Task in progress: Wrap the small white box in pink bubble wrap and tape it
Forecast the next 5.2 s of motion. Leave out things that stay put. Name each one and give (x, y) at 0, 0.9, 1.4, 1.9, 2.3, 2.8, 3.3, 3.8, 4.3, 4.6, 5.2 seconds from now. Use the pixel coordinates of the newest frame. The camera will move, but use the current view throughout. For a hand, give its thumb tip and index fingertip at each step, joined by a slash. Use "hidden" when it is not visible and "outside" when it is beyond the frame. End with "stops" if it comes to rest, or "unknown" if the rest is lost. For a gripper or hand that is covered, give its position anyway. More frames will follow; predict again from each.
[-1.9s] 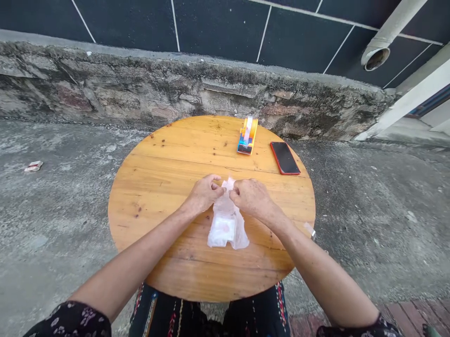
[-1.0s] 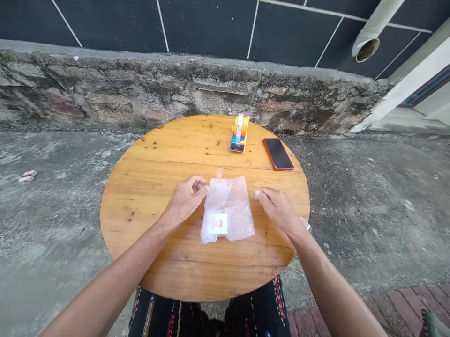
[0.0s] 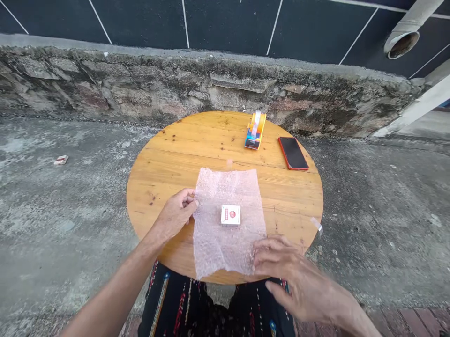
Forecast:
pink bubble wrap sheet: (229, 221) (234, 202) (235, 207) stops
small white box: (231, 215) (231, 215) (231, 215) (254, 193) (282, 192) stops
left hand: (200, 202)/(201, 196) (203, 187)/(204, 172) (216, 228)/(224, 222) (211, 231)/(220, 227) (219, 225)/(226, 220) (210, 225)/(228, 217) (226, 223)/(234, 205) (216, 218)/(224, 200) (227, 211)/(231, 190) (230, 192)/(231, 176) (217, 196)/(212, 175)
right hand: (271, 281)/(255, 283) (262, 191)/(260, 178) (247, 208)/(246, 187) (256, 201)/(257, 184) (282, 200)/(287, 182) (242, 230)/(239, 215) (236, 219)/(235, 199) (250, 213)/(246, 196) (241, 202)/(240, 185) (236, 189)/(234, 176) (236, 190)/(237, 174)

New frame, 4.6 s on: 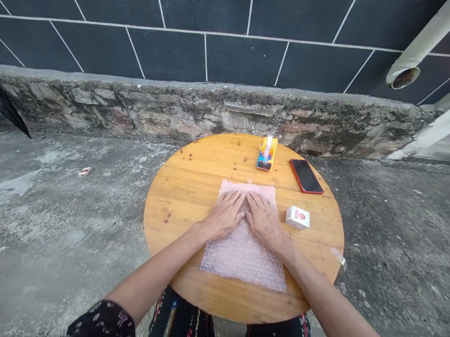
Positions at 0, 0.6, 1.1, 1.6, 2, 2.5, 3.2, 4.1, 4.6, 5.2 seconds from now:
left hand: (244, 215)/(245, 198) (230, 218)/(225, 196) (245, 255)/(243, 224) (245, 254)/(244, 224) (232, 274)/(240, 246) (236, 252)/(243, 232) (238, 240)/(241, 218) (242, 248)/(244, 220) (230, 254)/(238, 229) (213, 281)/(222, 269)
right hand: (249, 212)/(247, 197) (249, 212)/(250, 196) (248, 216)/(251, 199) (271, 263)/(269, 239) (286, 277)/(279, 256) (268, 251)/(261, 234) (253, 244)/(248, 225) (254, 252)/(251, 233) (301, 270)/(293, 258) (275, 294)/(264, 283)

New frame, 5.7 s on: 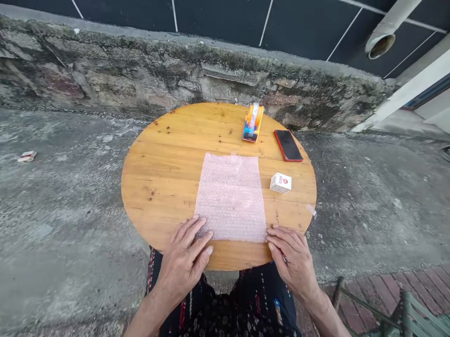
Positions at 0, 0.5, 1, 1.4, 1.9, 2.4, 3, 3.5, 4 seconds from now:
small white box: (281, 183) (280, 184) (244, 192) (231, 197) stops
right hand: (272, 244)/(266, 239) (281, 193)/(289, 172) (246, 202)/(248, 182) (236, 207)/(234, 185) (237, 204)/(235, 185) (236, 204)/(235, 184) (238, 203)/(236, 183) (235, 203)/(234, 183) (250, 239)/(243, 237)

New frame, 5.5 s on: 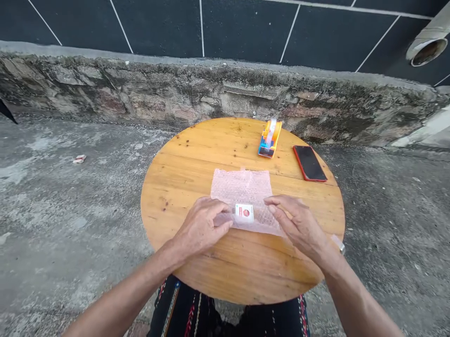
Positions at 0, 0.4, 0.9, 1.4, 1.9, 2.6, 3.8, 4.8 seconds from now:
pink bubble wrap sheet: (242, 200) (242, 213) (242, 215) (242, 201) (241, 200) (239, 199) (240, 207) (239, 207)
small white box: (244, 213) (243, 214) (243, 214) (244, 212) (249, 208) hidden hidden (239, 224)
left hand: (229, 219)/(231, 217) (230, 236)/(232, 244) (225, 243)/(228, 250) (232, 208)/(230, 212) (249, 222)/(258, 219) (246, 226)/(258, 217) (233, 241)/(253, 225) (217, 228)/(211, 227)
right hand: (271, 207)/(263, 203) (251, 221)/(238, 202) (250, 221)/(242, 198) (271, 217)/(270, 202) (269, 211)/(269, 198) (250, 200)/(248, 211) (255, 237)/(243, 218) (242, 239)/(234, 227)

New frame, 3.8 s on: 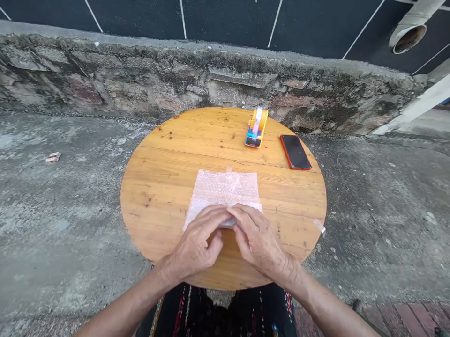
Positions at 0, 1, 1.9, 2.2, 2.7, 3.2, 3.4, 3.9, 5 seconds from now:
pink bubble wrap sheet: (225, 198) (224, 199) (228, 198) (228, 197) (229, 197) (230, 196) (231, 195) stops
left hand: (218, 232)/(236, 215) (200, 220)/(196, 220) (211, 214)/(211, 212) (213, 214)/(213, 213) (215, 212)/(217, 210) (218, 209)/(216, 209) (220, 207)/(216, 208) (227, 208)/(224, 214) (216, 219)/(225, 209)
right hand: (239, 226)/(226, 209) (227, 228)/(219, 218) (227, 226)/(221, 220) (226, 226)/(221, 220) (225, 226)/(220, 221) (224, 226)/(220, 219) (223, 228)/(220, 220) (243, 226)/(229, 216) (237, 228)/(227, 226)

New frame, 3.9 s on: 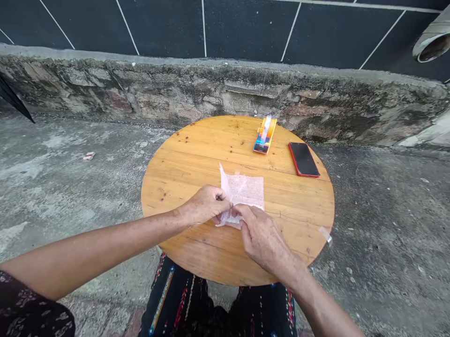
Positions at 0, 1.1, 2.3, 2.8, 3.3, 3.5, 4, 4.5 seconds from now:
left hand: (232, 206)/(228, 211) (221, 215)/(229, 207) (230, 221)/(234, 225) (231, 221)/(235, 221) (231, 222)/(236, 221) (230, 222)/(236, 222) (230, 222)/(233, 224) (229, 220)/(230, 226)
right hand: (246, 224)/(233, 213) (240, 225)/(231, 223) (242, 189)/(234, 181) (264, 205)/(261, 209) (263, 215)/(254, 210) (272, 220)/(269, 219) (263, 222)/(266, 230) (258, 225)/(264, 228)

